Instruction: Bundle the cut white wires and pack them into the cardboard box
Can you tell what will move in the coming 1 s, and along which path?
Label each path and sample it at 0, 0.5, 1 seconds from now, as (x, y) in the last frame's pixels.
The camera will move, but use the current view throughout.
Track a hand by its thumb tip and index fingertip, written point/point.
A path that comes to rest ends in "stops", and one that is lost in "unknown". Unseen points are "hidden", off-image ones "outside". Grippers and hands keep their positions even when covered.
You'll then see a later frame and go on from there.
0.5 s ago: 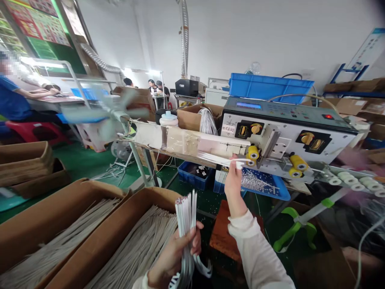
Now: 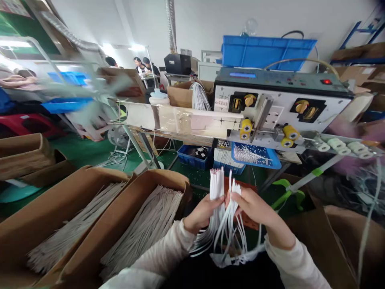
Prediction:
large bundle of cut white wires: (215, 215) (238, 231) (243, 234)
small bunch of cut white wires: (230, 215) (247, 216) (252, 219)
left hand: (225, 197)/(227, 202) (252, 218)/(250, 224) (254, 217)/(254, 222)
right hand: (230, 194)/(229, 207) (248, 199)/(243, 201) (257, 205)/(253, 207)

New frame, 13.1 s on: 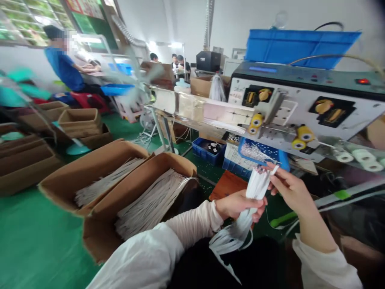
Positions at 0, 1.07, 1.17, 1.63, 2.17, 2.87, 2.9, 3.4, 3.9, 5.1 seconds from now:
large bundle of cut white wires: (245, 217) (277, 152) (279, 152) (279, 165) (270, 151) (198, 156) (196, 157) (191, 176) (214, 216) (268, 157)
left hand: (264, 204)/(266, 206) (314, 87)/(325, 93) (314, 96)/(322, 99) (315, 108)/(321, 110) (276, 111)/(280, 118) (208, 140)/(204, 144) (205, 142)/(202, 145) (182, 157)/(181, 162) (217, 198)/(217, 193) (301, 120)/(300, 124)
right hand: (270, 176)/(269, 160) (236, 183)/(235, 174) (247, 183)/(243, 171) (231, 191)/(233, 190) (249, 194)/(248, 193) (251, 199)/(251, 195) (251, 199)/(250, 195) (250, 202)/(247, 198) (264, 211)/(263, 215) (221, 187)/(222, 186)

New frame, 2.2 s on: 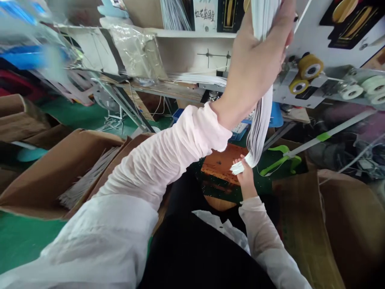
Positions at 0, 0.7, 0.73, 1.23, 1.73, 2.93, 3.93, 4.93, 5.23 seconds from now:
large bundle of cut white wires: (263, 104) (174, 130) (172, 132) (172, 156) (209, 188) (262, 112) (198, 125) (180, 151) (180, 153)
left hand: outside/(290, 23) (170, 101)/(168, 109) (168, 104)/(165, 112) (148, 136)/(150, 143) (206, 174)/(205, 167) (326, 25)/(322, 34) (199, 88)/(198, 102) (168, 124)/(170, 136) (169, 126)/(169, 137)
right hand: (242, 159)/(240, 157) (243, 162)/(243, 158) (243, 162)/(242, 158) (243, 165)/(240, 162) (258, 172)/(257, 176) (210, 159)/(211, 158) (241, 163)/(241, 160) stops

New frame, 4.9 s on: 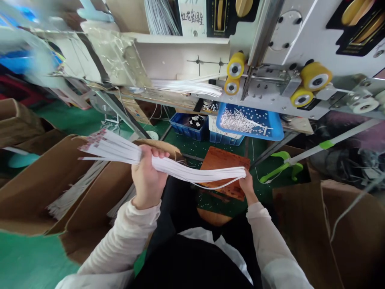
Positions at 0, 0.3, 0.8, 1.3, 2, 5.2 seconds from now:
large bundle of cut white wires: (168, 167) (169, 169) (164, 176) (189, 222) (200, 217) hidden
left hand: (149, 143)/(152, 155) (149, 146)/(151, 157) (116, 159)/(119, 168) (151, 201)/(149, 194) (226, 195)/(224, 196) unknown
right hand: (240, 175)/(238, 170) (239, 176)/(236, 171) (238, 173)/(235, 174) (247, 197)/(244, 201) (223, 187)/(215, 162) (206, 225)/(205, 230)

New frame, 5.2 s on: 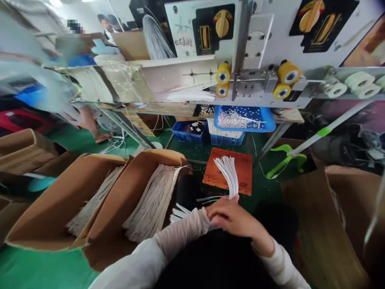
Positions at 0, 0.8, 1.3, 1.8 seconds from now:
large bundle of cut white wires: hidden (223, 203) (229, 196) (228, 202)
right hand: (217, 213)/(217, 218) (232, 201)/(233, 203) (225, 198)/(224, 198) (227, 197)/(227, 197)

